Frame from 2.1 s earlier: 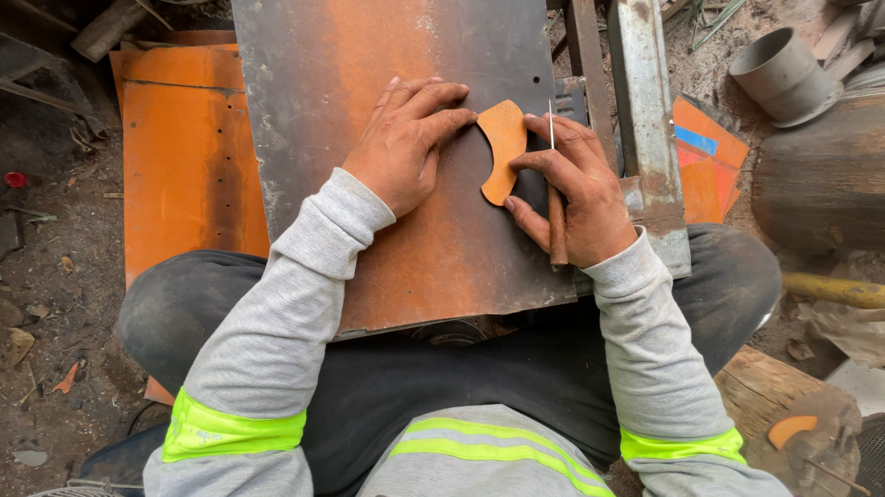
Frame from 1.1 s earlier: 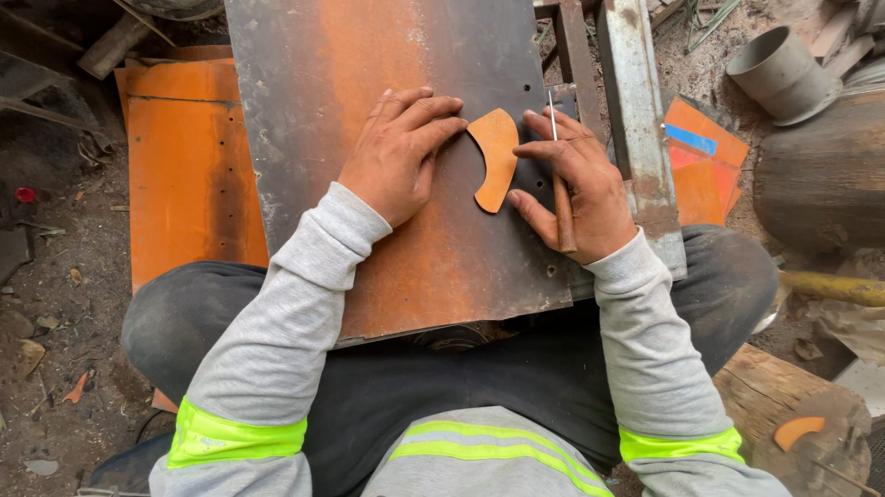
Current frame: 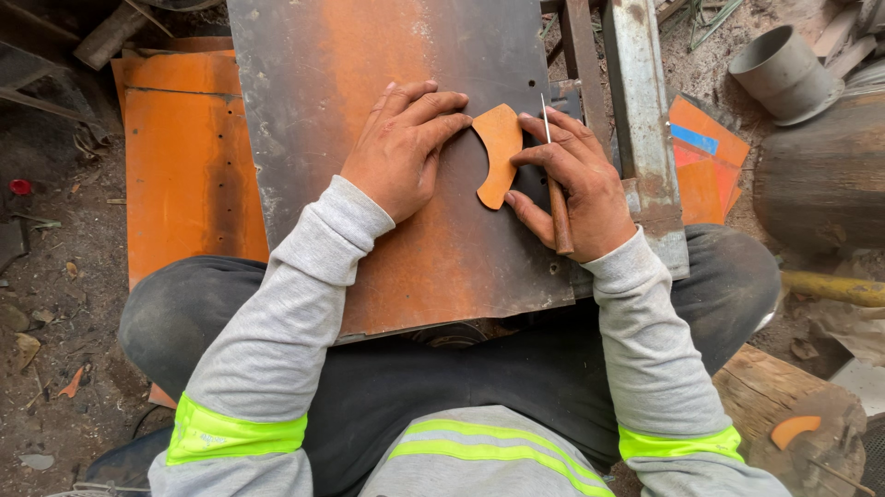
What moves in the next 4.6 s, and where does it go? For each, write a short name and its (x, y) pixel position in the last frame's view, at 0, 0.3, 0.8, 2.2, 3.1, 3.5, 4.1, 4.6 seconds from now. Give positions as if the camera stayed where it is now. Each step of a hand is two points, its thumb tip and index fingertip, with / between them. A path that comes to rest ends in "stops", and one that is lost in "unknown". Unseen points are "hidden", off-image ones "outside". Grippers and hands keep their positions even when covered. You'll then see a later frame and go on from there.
wooden-handled scribing tool: (556, 188) (556, 187) (623, 98) (598, 166) (584, 268) (543, 269) (531, 274) (633, 226)
left hand: (437, 142)/(465, 115) (443, 145)/(470, 112) (491, 189)/(507, 141) (489, 207)/(508, 149) (486, 198)/(504, 146) (482, 171)/(503, 157) (488, 181)/(499, 167) (486, 189)/(503, 161)
right hand: (513, 198)/(519, 158) (518, 192)/(524, 151) (570, 83)/(564, 81) (563, 139)/(547, 140) (544, 237)/(530, 232) (513, 239)/(506, 225) (507, 238)/(500, 225) (578, 203)/(569, 193)

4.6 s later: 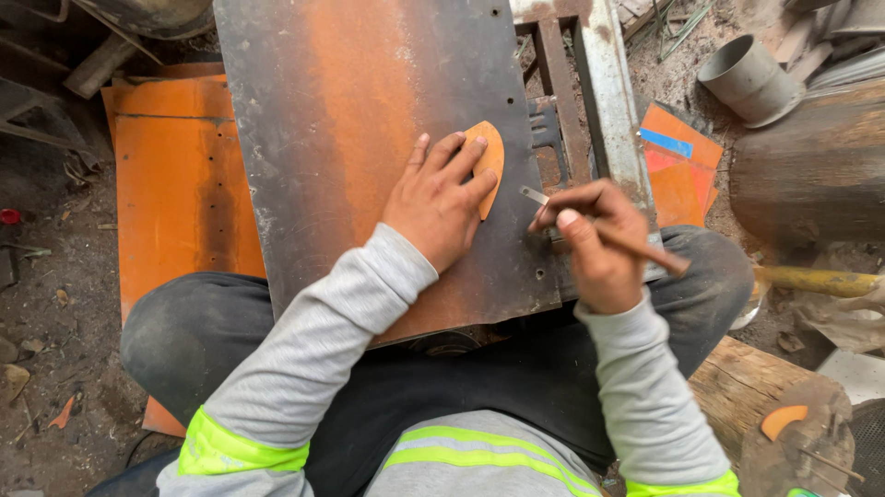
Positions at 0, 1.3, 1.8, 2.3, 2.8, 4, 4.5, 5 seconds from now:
curved orange template piece: (491, 163) (487, 149) (493, 161) (476, 173) (476, 178) (484, 188) (489, 163) (391, 177)
wooden-handled scribing tool: (613, 235) (515, 49) (579, 47) (508, 118) (503, 118) (509, 160) (635, 192) (629, 184)
left hand: (473, 204)/(487, 177) (499, 209)/(499, 190) (484, 223)/(489, 173) (475, 214)/(452, 124) (477, 217)/(454, 126) (478, 219)/(453, 122) (492, 208)/(472, 163) (368, 192)/(348, 175)
right hand: (559, 215)/(550, 206) (478, 92)/(489, 98) (538, 74)/(541, 82) (477, 150)/(476, 151) (472, 155)/(469, 152) (472, 152)/(464, 140) (584, 170)/(577, 161) (578, 169)/(571, 162)

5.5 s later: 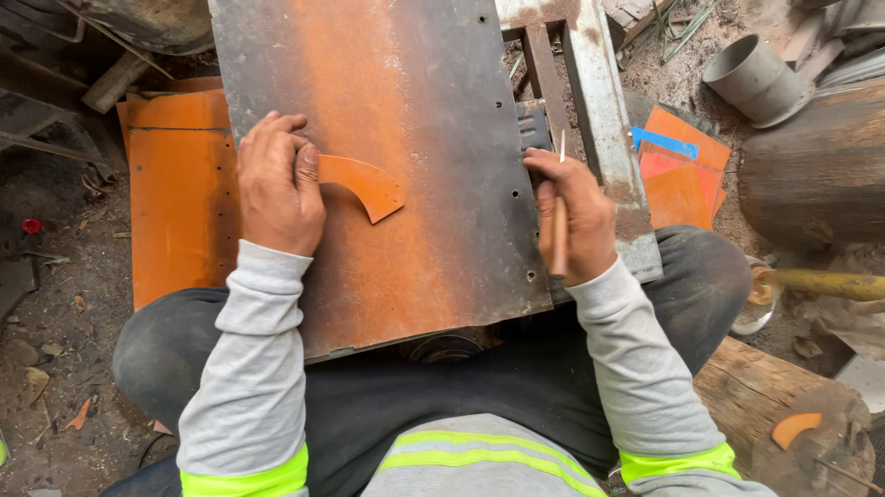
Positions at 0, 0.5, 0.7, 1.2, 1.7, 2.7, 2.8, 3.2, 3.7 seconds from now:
curved orange template piece: (362, 182) (358, 180) (366, 211) (377, 297) (406, 288) (472, 178) (471, 179) (463, 182) (460, 201)
wooden-handled scribing tool: (560, 214) (546, 228) (544, 259) (554, 351) (565, 337) (508, 212) (507, 214) (479, 210) (471, 223)
large gray metal sheet with orange stripe: (376, 160) (377, 160) (379, 174) (389, 219) (390, 235) (388, 221) stops
left hand: (307, 146)/(303, 152) (298, 158)/(302, 167) (306, 191)/(309, 198) (322, 274)/(326, 281) (370, 240)/(367, 237) (419, 180)/(447, 151) (418, 182)/(447, 152) (411, 170)/(428, 137) (432, 228)/(413, 153)
right hand: (546, 178)/(537, 161) (538, 203)/(526, 188) (542, 233)/(528, 216) (549, 314)/(539, 303) (551, 297)/(545, 286) (501, 206)/(490, 183) (502, 212)/(489, 186) (511, 207)/(474, 181) (553, 238)/(548, 195)

